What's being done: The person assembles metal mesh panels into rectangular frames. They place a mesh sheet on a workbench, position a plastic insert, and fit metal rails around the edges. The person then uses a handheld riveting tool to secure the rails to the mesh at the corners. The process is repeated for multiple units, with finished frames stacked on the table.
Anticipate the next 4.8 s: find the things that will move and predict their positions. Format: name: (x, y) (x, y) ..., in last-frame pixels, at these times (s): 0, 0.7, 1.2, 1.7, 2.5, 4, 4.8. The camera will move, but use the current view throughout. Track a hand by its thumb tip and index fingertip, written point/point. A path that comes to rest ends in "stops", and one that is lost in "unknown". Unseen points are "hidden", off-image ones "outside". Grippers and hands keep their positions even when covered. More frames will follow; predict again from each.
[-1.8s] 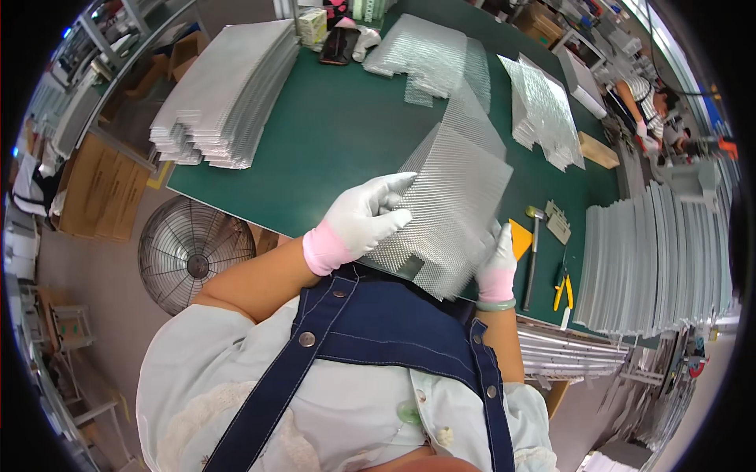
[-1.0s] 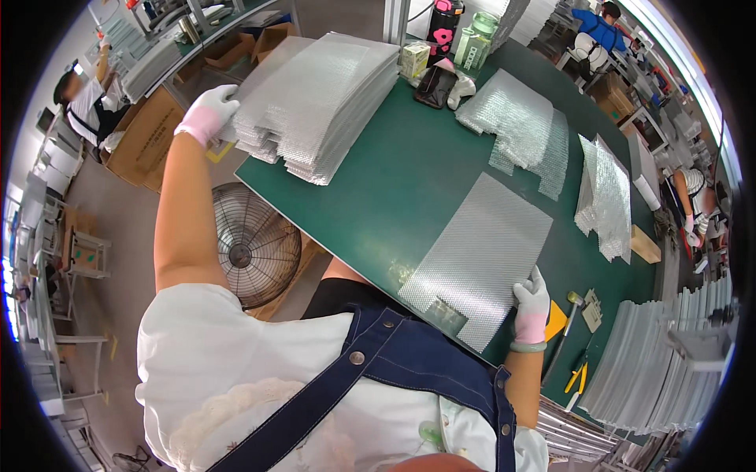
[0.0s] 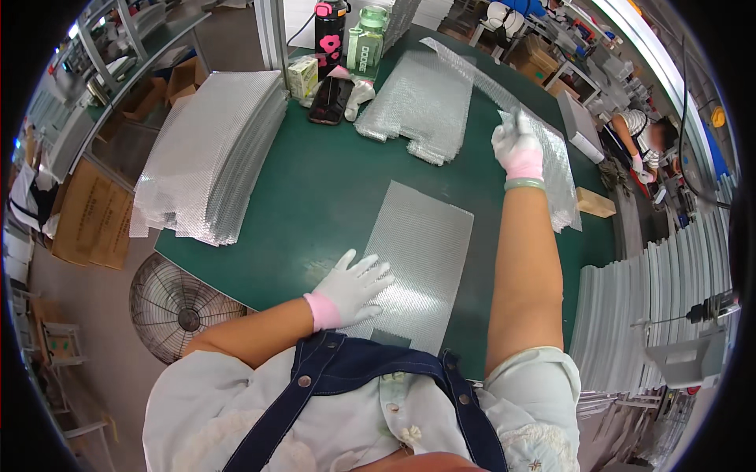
notched coarse metal mesh sheet: (478, 80) (460, 86) (421, 273) (409, 274) (416, 268) (404, 312) hidden
notched coarse metal mesh sheet: hidden hidden hidden hidden hidden (372, 183) (415, 274)
left hand: (377, 309)/(391, 277) (369, 263)/(374, 233) (381, 282)/(369, 250) (377, 276)/(363, 248) (379, 281)/(382, 252) (457, 274)/(451, 220) (384, 276)/(360, 256)
right hand: (520, 113)/(514, 110) (505, 174)/(515, 157) (448, 319)/(461, 313) (438, 312)/(456, 307) (431, 320)/(454, 294) (469, 289)/(481, 256) (433, 307)/(468, 290)

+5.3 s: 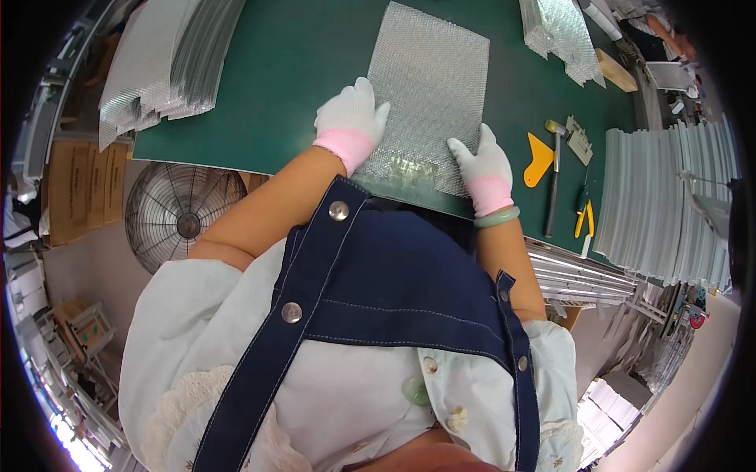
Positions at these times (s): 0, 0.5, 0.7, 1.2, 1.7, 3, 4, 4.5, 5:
notched coarse metal mesh sheet: (425, 99) (427, 100) (427, 99) (427, 108) (438, 119) (411, 138) (407, 139) (411, 136) (424, 146)
gray-green plastic insert: (580, 144) (580, 144) (580, 144) (580, 144) (580, 138) (396, 211) (398, 203) (401, 204) (411, 200)
left hand: (385, 107)/(358, 97) (393, 128)/(361, 99) (393, 131)/(372, 101) (382, 173)/(397, 154) (358, 199)/(373, 178) (370, 184)/(379, 180) (378, 205)/(382, 206) (380, 202)/(382, 206) (412, 165)/(415, 138)
right hand: (452, 142)/(487, 128) (445, 155)/(478, 138) (446, 158)/(468, 140) (432, 188)/(435, 167) (570, 137)/(578, 126) (414, 211)/(402, 205) (441, 203)/(430, 203) (443, 207)/(433, 208) (418, 222)/(400, 222)

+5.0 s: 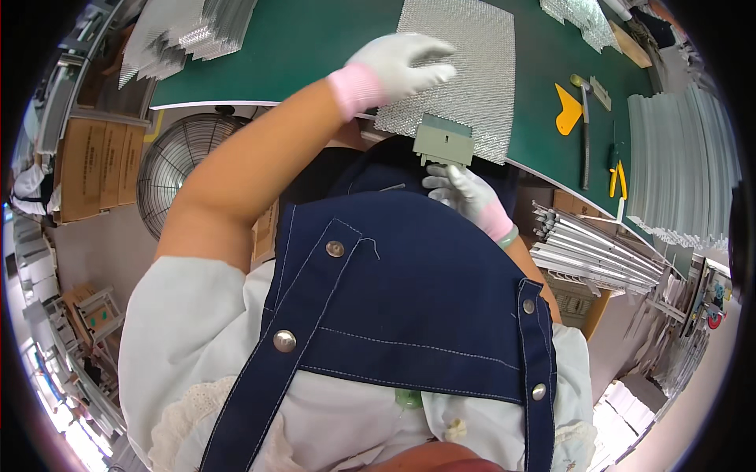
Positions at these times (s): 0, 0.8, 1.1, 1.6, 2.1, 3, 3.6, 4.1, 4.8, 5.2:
notched coarse metal mesh sheet: (458, 73) (456, 90) (458, 88) (461, 84) (473, 72) (468, 63) stops
gray-green plastic insert: (444, 144) (455, 163) (455, 165) (462, 157) (472, 130) stops
bendable metal frame rail: hidden hidden hidden hidden (587, 267) (588, 259) (426, 224) (454, 165) (422, 214) (419, 212)
left hand: (448, 89)/(448, 69) (455, 138)/(472, 99) unknown
right hand: (453, 164)/(433, 170) (460, 162)/(440, 172) (451, 168)/(435, 172) (462, 155)/(442, 160) (550, 243)/(550, 242) (488, 234)/(509, 216) (604, 271)/(620, 245) (521, 135)/(531, 119) (493, 186)/(488, 185) (489, 191)/(483, 195)

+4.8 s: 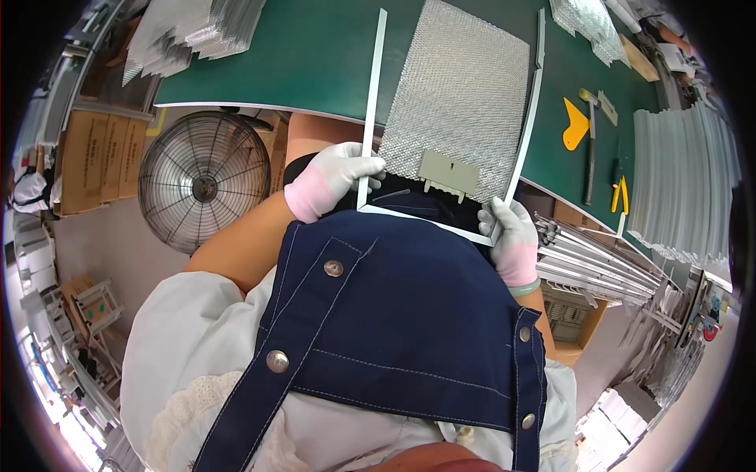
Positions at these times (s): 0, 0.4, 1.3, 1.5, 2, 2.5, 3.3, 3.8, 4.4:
notched coarse metal mesh sheet: (458, 97) (458, 97) (458, 94) (457, 109) (450, 115) (452, 113) (452, 118) (453, 122) (447, 125)
gray-green plastic insert: (449, 172) (449, 172) (448, 163) (445, 173) (442, 176) (439, 176) (434, 179) (436, 183) (430, 202)
bendable metal frame rail: (425, 224) (422, 222) (422, 205) (431, 201) (428, 193) (429, 191) (426, 191) (427, 193) (415, 213)
left hand: (382, 160)/(381, 166) (372, 165)/(372, 166) (387, 142)/(391, 132) (385, 149)/(393, 134) (388, 140)/(393, 137) (394, 141)/(398, 136) (394, 140)/(401, 136) (399, 149)/(405, 143) (380, 149)/(385, 151)
right hand: (497, 199)/(492, 197) (493, 204)/(487, 207) (496, 182)/(491, 176) (496, 188)/(493, 178) (499, 179)/(489, 174) (491, 177)/(484, 171) (478, 182)/(471, 173) (481, 179)/(474, 172) (494, 189)/(484, 176)

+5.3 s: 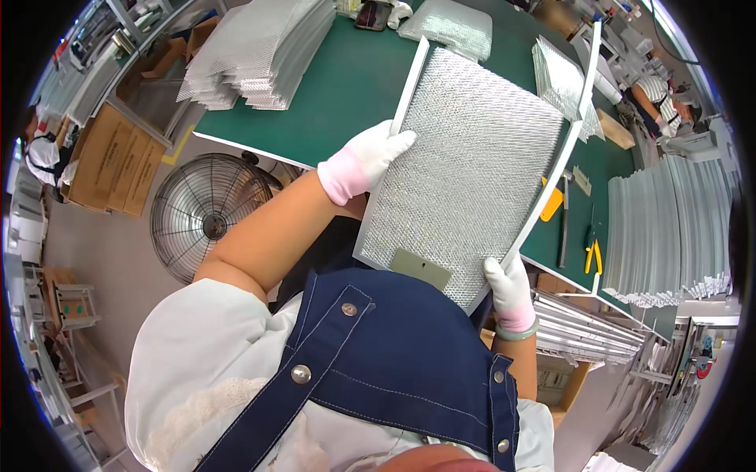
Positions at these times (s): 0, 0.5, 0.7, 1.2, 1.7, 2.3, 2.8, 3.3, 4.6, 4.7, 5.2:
notched coarse metal mesh sheet: (463, 168) (475, 158) (491, 159) (480, 241) (476, 258) (456, 252) (458, 250) (452, 249) (430, 243) (429, 240) (467, 234)
gray-green plastic insert: (421, 270) (421, 271) (443, 276) (530, 337) (549, 328) (539, 318) (537, 320) (536, 315) hidden hidden hidden
bendable metal frame rail: (369, 262) (377, 265) (449, 296) (539, 347) (556, 340) (540, 332) (536, 337) (536, 330) (518, 339) (518, 338) (511, 341)
left hand: (412, 139)/(420, 136) (413, 99)/(432, 93) (422, 97)/(440, 94) (378, 287)/(383, 276) (538, 244)/(532, 226) (509, 216)/(499, 193) (500, 209)/(485, 180) (484, 191)/(475, 177) (446, 174)/(431, 153) (445, 172)/(430, 154) (385, 272)/(382, 261)
right hand: (487, 260)/(490, 231) (489, 264)/(491, 231) (514, 261)/(514, 226) (560, 290)/(548, 264) (553, 250)/(556, 242) (531, 232)/(541, 237) (517, 213)/(534, 226) (505, 204)/(503, 200) (473, 183)/(488, 192) (463, 174)/(476, 185) (523, 184)/(520, 197)

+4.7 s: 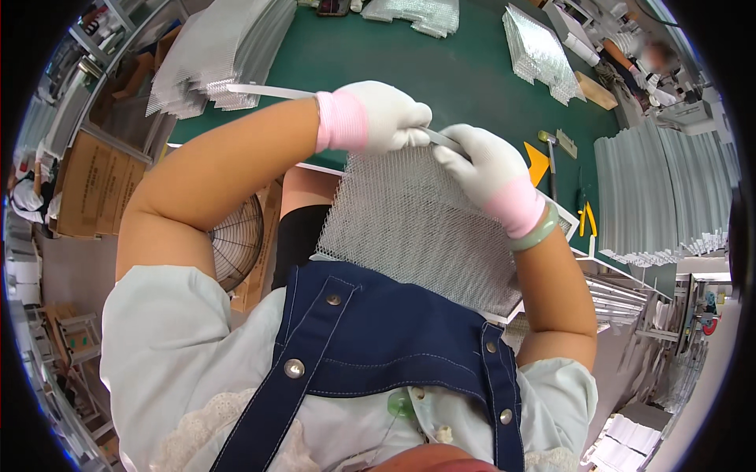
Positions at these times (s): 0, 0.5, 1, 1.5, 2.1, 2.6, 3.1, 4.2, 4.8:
notched coarse metal mesh sheet: (413, 218) (453, 208) (391, 151) (376, 218) (373, 214) (372, 214) (380, 228) (389, 225) (389, 221)
gray-green plastic insert: hidden hidden (268, 200) (265, 212) (260, 220) (258, 222) (260, 228) (264, 222) (267, 218)
bendable metal frame rail: (517, 309) (511, 313) (255, 218) (246, 231) (242, 232) (239, 230) (243, 243) (247, 234) (249, 232)
left hand: (422, 147)/(405, 130) (372, 256)/(370, 245) (419, 71)/(412, 61) (401, 144)/(391, 134) (395, 145)/(381, 132) (387, 144)/(375, 132) (465, 173)/(442, 166) (463, 185)/(447, 172) (474, 189)/(448, 179)
right hand: (441, 146)/(456, 156) (505, 151)/(505, 165) (468, 237)/(451, 242) (447, 144)/(461, 146) (458, 155)/(471, 150) (477, 159)/(488, 155) (487, 173)/(488, 167) (493, 189)/(502, 177) (491, 190)/(497, 182)

